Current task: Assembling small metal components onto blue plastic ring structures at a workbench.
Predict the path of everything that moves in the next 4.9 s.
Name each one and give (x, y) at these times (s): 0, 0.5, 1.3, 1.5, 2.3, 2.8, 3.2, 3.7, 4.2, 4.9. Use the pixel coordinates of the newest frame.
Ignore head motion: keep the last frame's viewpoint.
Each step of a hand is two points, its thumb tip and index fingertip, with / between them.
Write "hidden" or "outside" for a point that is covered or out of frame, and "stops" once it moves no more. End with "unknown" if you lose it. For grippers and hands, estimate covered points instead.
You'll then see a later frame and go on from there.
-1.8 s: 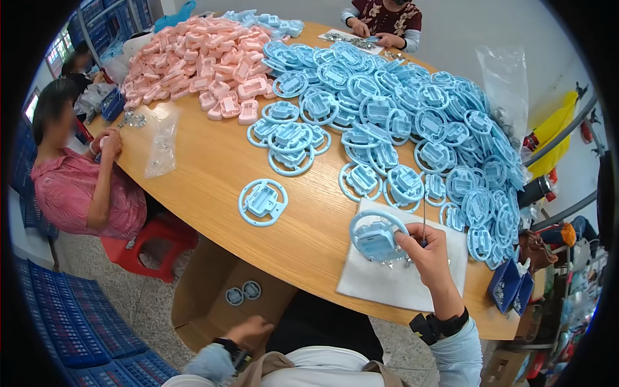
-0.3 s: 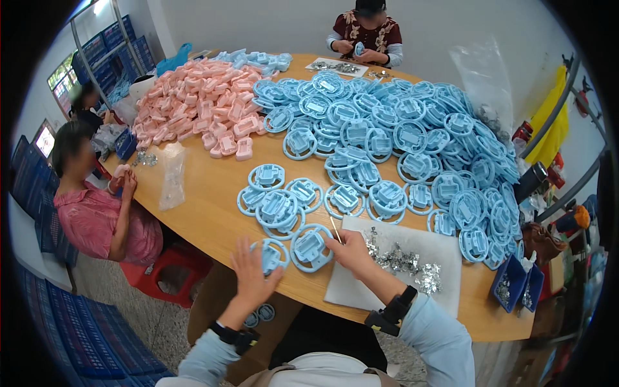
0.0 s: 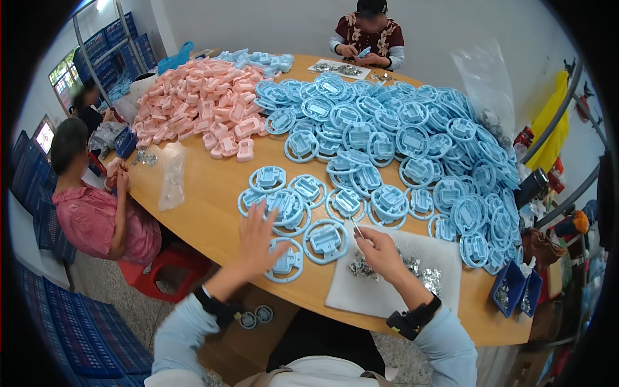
light blue plastic ring: (280, 121) (277, 124) (229, 236) (241, 237) stops
bunch of light blue plastic rings: (351, 166) (351, 166) (340, 163) (315, 159) (290, 193) stops
light blue plastic ring: hidden hidden hidden hidden (349, 176) (342, 208) (406, 239) (381, 272) (347, 277) (347, 303)
left hand: (287, 244)/(274, 211) (272, 139)/(274, 118) (217, 244)/(219, 236) (230, 250)/(217, 238) (276, 252)/(249, 230) (275, 256)/(259, 239) (347, 303)/(339, 272) (330, 262)/(338, 248) (338, 293)/(333, 270) (340, 302)/(336, 277)
right hand: (357, 239)/(354, 231) (398, 223)/(391, 210) (350, 175)/(346, 159) (330, 175)/(324, 156) (362, 191)/(357, 186) (364, 204)/(365, 213) (430, 242)/(426, 248) (403, 273)/(400, 280) (365, 284)/(360, 285) (366, 295)/(368, 288)

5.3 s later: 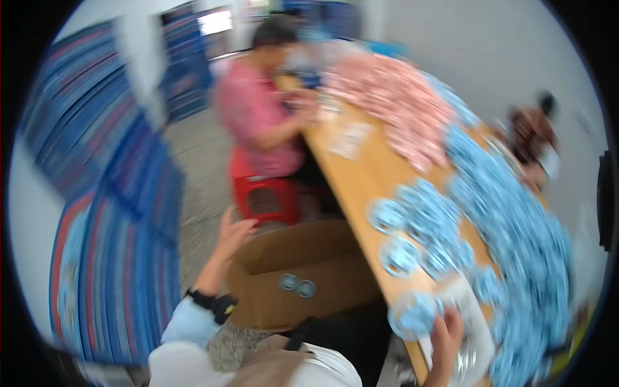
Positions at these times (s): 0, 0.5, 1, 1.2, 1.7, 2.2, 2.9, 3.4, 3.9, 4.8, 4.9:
light blue plastic ring: (415, 315) (445, 363) (444, 334) (442, 325) (429, 314) (343, 287) (324, 298) (384, 302) (403, 304) stops
thin metal hand tool: hidden hidden hidden hidden hidden hidden hidden (483, 371) (453, 335) (427, 327) (424, 326)
left hand: (250, 222)/(233, 206) (431, 355)/(442, 349) (448, 326)/(452, 326) (448, 317)/(450, 317) (428, 313)/(436, 305) (346, 289)/(349, 278) (329, 305)/(331, 286) (382, 303)/(385, 294) (405, 304)/(407, 298) stops
right hand: (437, 316)/(439, 310) outside outside outside unknown

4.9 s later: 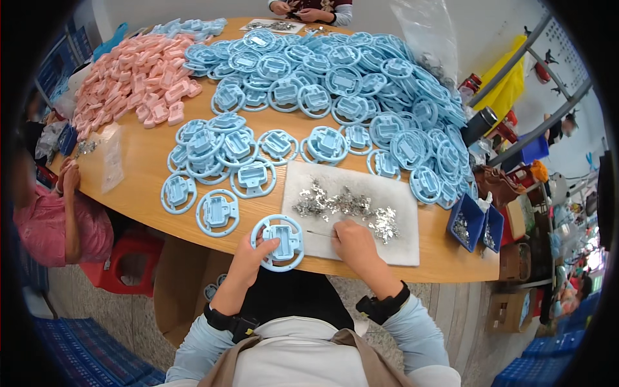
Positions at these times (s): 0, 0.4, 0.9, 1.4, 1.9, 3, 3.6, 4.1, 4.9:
light blue plastic ring: (278, 242) (289, 246) (302, 250) (301, 255) (297, 258) (296, 255) (285, 243) (300, 269) (300, 245)
thin metal hand tool: (322, 234) (342, 228) (324, 231) (320, 252) (310, 246) hidden (318, 249) (325, 237) (334, 222)
left hand: (276, 241)/(276, 228) (288, 242)/(288, 231) (299, 241)/(303, 232) (300, 240)/(302, 236) (299, 241)/(302, 240) (294, 249)/(295, 241) (282, 243)/(285, 231) (295, 258)/(301, 251) (297, 243)/(293, 232)
right hand: (336, 234)/(339, 232) (340, 232)/(340, 227) (318, 235)/(319, 228) (313, 250)/(314, 242) (309, 253)/(309, 247) (318, 263)/(308, 240) (309, 257)/(311, 234) (320, 231)/(317, 224) (331, 223)/(330, 218)

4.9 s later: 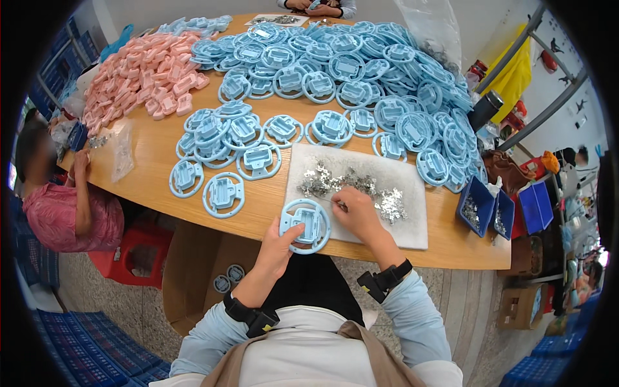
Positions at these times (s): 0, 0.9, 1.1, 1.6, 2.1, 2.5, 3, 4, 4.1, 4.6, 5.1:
light blue plastic ring: (305, 226) (306, 227) (304, 228) (305, 227) (305, 228) (308, 231) (315, 237) (318, 235) stops
thin metal hand tool: (339, 204) (326, 214) (319, 219) (313, 223) (308, 227) (323, 224) (343, 220) (334, 213) (331, 214) (317, 241) hidden
left hand: (301, 225)/(298, 214) (298, 220)/(300, 212) (298, 221)/(300, 213) (303, 225)/(303, 216) (302, 225)/(301, 215) (303, 231)/(301, 218) (317, 230)/(320, 231) (309, 216)/(317, 219) (309, 214)/(318, 217) stops
right hand: (336, 206)/(335, 200) (317, 217)/(318, 210) (316, 219)/(317, 213) (317, 226)/(318, 223) (315, 229)/(315, 217) (317, 226)/(318, 213) (327, 238)/(327, 225) (326, 220)/(327, 215) (326, 220)/(327, 216) (327, 238)/(319, 220) (338, 246)/(325, 223)

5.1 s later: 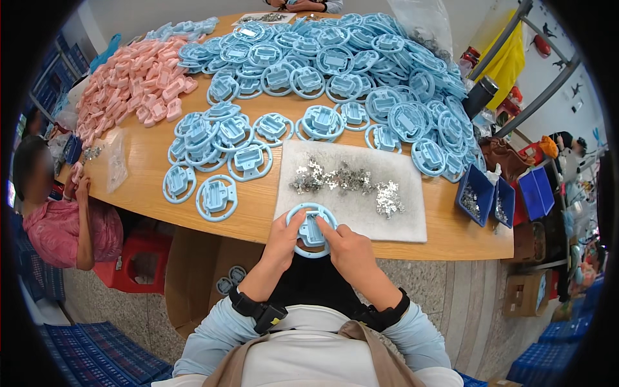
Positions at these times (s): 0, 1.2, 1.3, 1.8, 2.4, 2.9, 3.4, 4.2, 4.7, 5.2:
light blue plastic ring: (216, 197) (216, 197) (216, 197) (216, 197) (223, 246) (246, 230) (275, 221) (293, 230) stops
light blue plastic ring: (311, 229) (312, 228) (307, 231) (236, 270) hidden hidden hidden hidden hidden hidden
thin metal hand tool: hidden (342, 209) (335, 212) (252, 253) (277, 197) (296, 157) (333, 206) (301, 213) (296, 223) (298, 221)
left hand: (302, 211)/(310, 211) (301, 210)/(311, 216) (293, 214)/(304, 220) (220, 259)/(228, 252) (210, 241)/(222, 237) (240, 226)/(242, 216) (273, 215)/(274, 208) (290, 215)/(294, 211) stops
right hand: (335, 243)/(319, 220) (332, 224)/(329, 208) (328, 225)/(326, 208) (252, 262)/(240, 246) (245, 240)/(236, 223) (305, 172)/(307, 170) (330, 212)/(331, 210) (305, 220)/(299, 210) (302, 224)/(300, 215) (302, 227)/(302, 218)

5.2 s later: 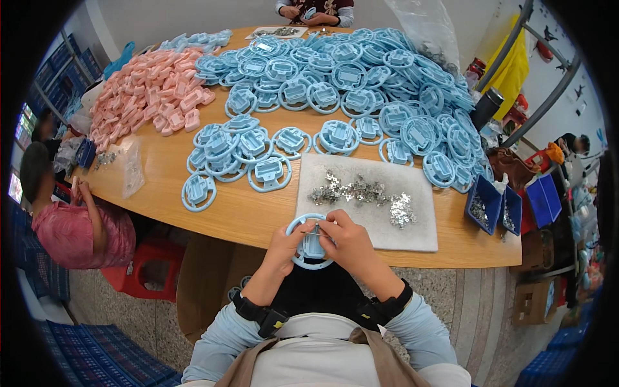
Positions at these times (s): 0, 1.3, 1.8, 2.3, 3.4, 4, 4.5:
light blue plastic ring: (311, 241) (312, 240) (310, 237) (309, 236) (323, 231) (324, 234) (323, 236)
thin metal hand tool: (317, 230) (320, 226) hidden hidden hidden (365, 223) (320, 225)
right hand: (321, 236)/(321, 228) (321, 229)/(319, 218) (331, 251)/(318, 225) (327, 244)/(323, 222) (378, 212)/(381, 212) (356, 224)/(357, 221) (328, 228)/(328, 222)

